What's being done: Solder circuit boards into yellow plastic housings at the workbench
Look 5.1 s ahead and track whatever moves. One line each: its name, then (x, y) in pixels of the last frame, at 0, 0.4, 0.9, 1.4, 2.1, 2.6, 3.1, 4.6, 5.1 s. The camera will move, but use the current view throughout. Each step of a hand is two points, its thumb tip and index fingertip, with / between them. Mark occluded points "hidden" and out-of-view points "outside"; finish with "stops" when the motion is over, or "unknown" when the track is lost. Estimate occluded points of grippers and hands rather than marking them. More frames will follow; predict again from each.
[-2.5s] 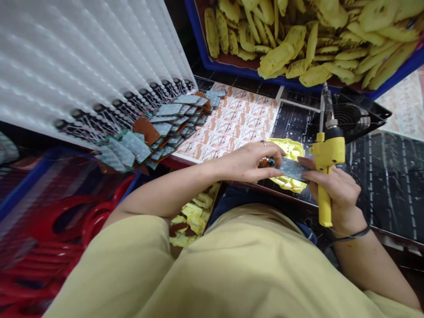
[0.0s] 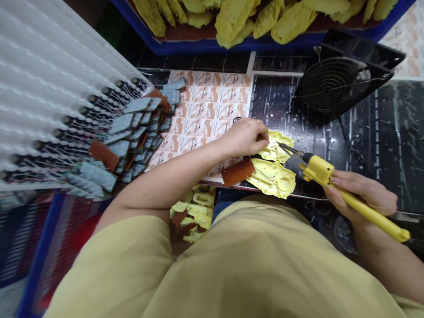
yellow soldering gun: (326, 178) (321, 174) (347, 174) (338, 177) (316, 181) (329, 181) hidden hidden hidden
left hand: (260, 142)/(265, 146) (261, 143)/(265, 146) (262, 142)/(265, 145) (262, 140)/(265, 143) (265, 144)/(265, 148) (264, 144)/(264, 149) (255, 167)/(262, 123) (290, 52)/(297, 22) (241, 140)/(252, 122)
right hand: (317, 183)/(326, 181) (317, 182)/(321, 183) (336, 183)/(350, 173) (330, 185)/(338, 185) (313, 189)/(315, 191) (327, 195)/(329, 190) unknown

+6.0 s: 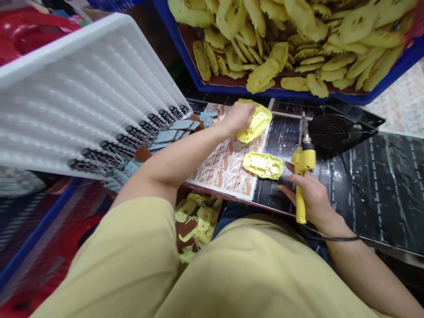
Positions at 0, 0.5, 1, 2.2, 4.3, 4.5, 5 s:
yellow soldering gun: (303, 166) (306, 177) (301, 184) (305, 183) (320, 178) (305, 178) (300, 183)
yellow plastic housing: (263, 165) (277, 176) (270, 184) (270, 186) (277, 188) stops
yellow plastic housing: (255, 125) (250, 143) (265, 160) stops
yellow plastic housing: (262, 76) (262, 76) (262, 76) (242, 104) (263, 120) stops
yellow plastic housing: (279, 57) (279, 57) (279, 57) (256, 88) (257, 104) stops
brown and green circuit board: hidden hidden hidden hidden (139, 128) (195, 156) (266, 193)
left hand: (253, 113)/(256, 113) (239, 136)/(242, 125) (261, 129)/(260, 120) (253, 112)/(243, 100) (123, 148)/(119, 149) (182, 166)/(174, 165) (255, 196)/(258, 173)
right hand: (280, 184)/(283, 179) (294, 191)/(288, 187) (287, 197)/(285, 194) (289, 195)/(285, 190) (298, 194)/(297, 180) (280, 199)/(285, 183) (280, 198)/(275, 203)

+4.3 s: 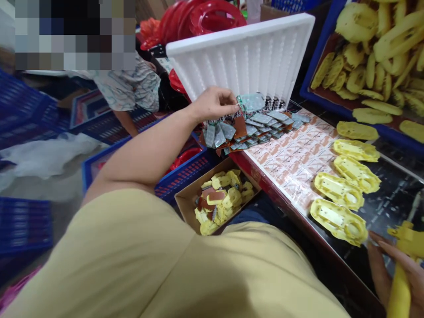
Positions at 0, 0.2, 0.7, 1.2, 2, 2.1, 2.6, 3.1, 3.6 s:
yellow soldering gun: (407, 247) (402, 234) (399, 236) (391, 243) outside outside (397, 299) (402, 300) (413, 309)
brown and green circuit board: (252, 102) (292, 145) (342, 217) (334, 227) (302, 209) stops
left hand: (240, 111)/(235, 110) (286, 147)/(273, 143) (340, 213)/(339, 195) (367, 212)/(351, 206) (332, 208)/(331, 213) (330, 210)/(329, 214) (330, 209)/(326, 212) stops
right hand: (360, 244)/(365, 229) (344, 234)/(362, 223) (352, 233)/(352, 234) (341, 241)/(350, 240) (380, 290)/(398, 279) unknown

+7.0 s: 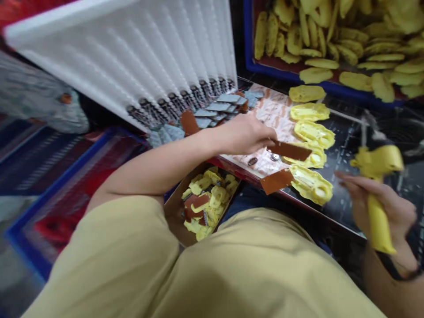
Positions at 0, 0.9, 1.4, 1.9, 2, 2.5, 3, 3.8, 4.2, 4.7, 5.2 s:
yellow soldering gun: hidden (368, 158) (354, 165) (372, 212) (363, 211) (370, 213) (364, 211) (379, 208) (368, 204) (389, 205) (370, 203)
yellow plastic housing: (306, 156) (306, 156) (321, 165) stops
brown and green circuit board: (290, 150) (292, 164) (280, 163) (283, 167) stops
left hand: (271, 143)/(269, 144) (315, 137)/(308, 138) (305, 156)/(309, 160) (306, 161)/(308, 165) (307, 161)/(309, 165) (308, 161)/(309, 165) (308, 161)/(309, 164) (313, 158)/(312, 162) (310, 159)/(310, 163) stops

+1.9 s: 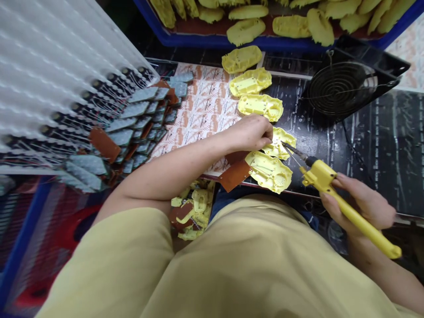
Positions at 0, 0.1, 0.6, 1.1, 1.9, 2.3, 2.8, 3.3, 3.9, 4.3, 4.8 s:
yellow soldering gun: (325, 180) (318, 180) (325, 180) (319, 180) (332, 172) (322, 170) (342, 164) (324, 169) (331, 166) (342, 162) (299, 135)
left hand: (262, 141)/(267, 144) (263, 141)/(267, 144) (264, 141)/(267, 144) (264, 141)/(267, 143) (267, 136)/(270, 139) (265, 138)/(269, 140) (265, 138)/(269, 141) (264, 138)/(268, 141) (263, 138)/(268, 141) (264, 136)/(269, 137) (267, 137)/(269, 122)
right hand: (319, 190)/(337, 175) (311, 189)/(322, 183) (312, 190)/(320, 193) (311, 187)/(318, 191) (322, 180)/(334, 173) (316, 178)/(324, 183) (325, 172)/(336, 175) (320, 174)/(326, 172) (323, 175)/(338, 179) (324, 184)/(346, 154) (287, 154)/(284, 146)

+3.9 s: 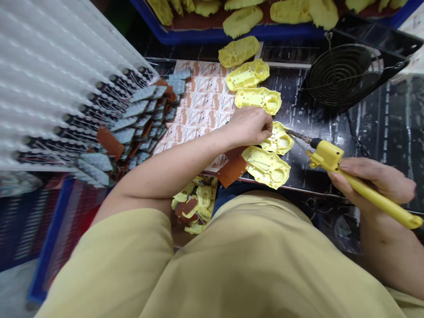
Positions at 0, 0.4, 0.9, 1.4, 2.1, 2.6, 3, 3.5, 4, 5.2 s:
yellow soldering gun: (332, 161) (341, 156) (298, 128) (302, 128) (299, 115) (303, 119) (296, 131) (284, 92) (314, 106) (318, 143)
yellow plastic housing: (258, 100) (258, 100) (258, 100) (258, 100) (258, 100) (258, 100) (258, 100) (257, 109) (276, 111) (279, 114)
brown and green circuit board: hidden hidden hidden hidden (158, 101) (244, 143) (245, 152) (198, 129) (239, 126) hidden
left hand: (262, 132)/(267, 135) (263, 131)/(268, 132) (265, 132)/(268, 116) (119, 98)/(136, 95) (121, 64)/(110, 72) (214, 138)/(222, 134) (246, 129)/(252, 118) (236, 100)/(229, 98) (265, 110)/(270, 111) (269, 113)/(271, 112)
right hand: (323, 170)/(339, 174) (322, 179)/(346, 147) (286, 149)/(283, 140) (289, 150)/(285, 130) (271, 154)/(277, 132) (262, 155)/(281, 135) (262, 158)/(269, 157) (270, 113)/(271, 109) (291, 130)/(290, 125) (305, 155)/(314, 152)

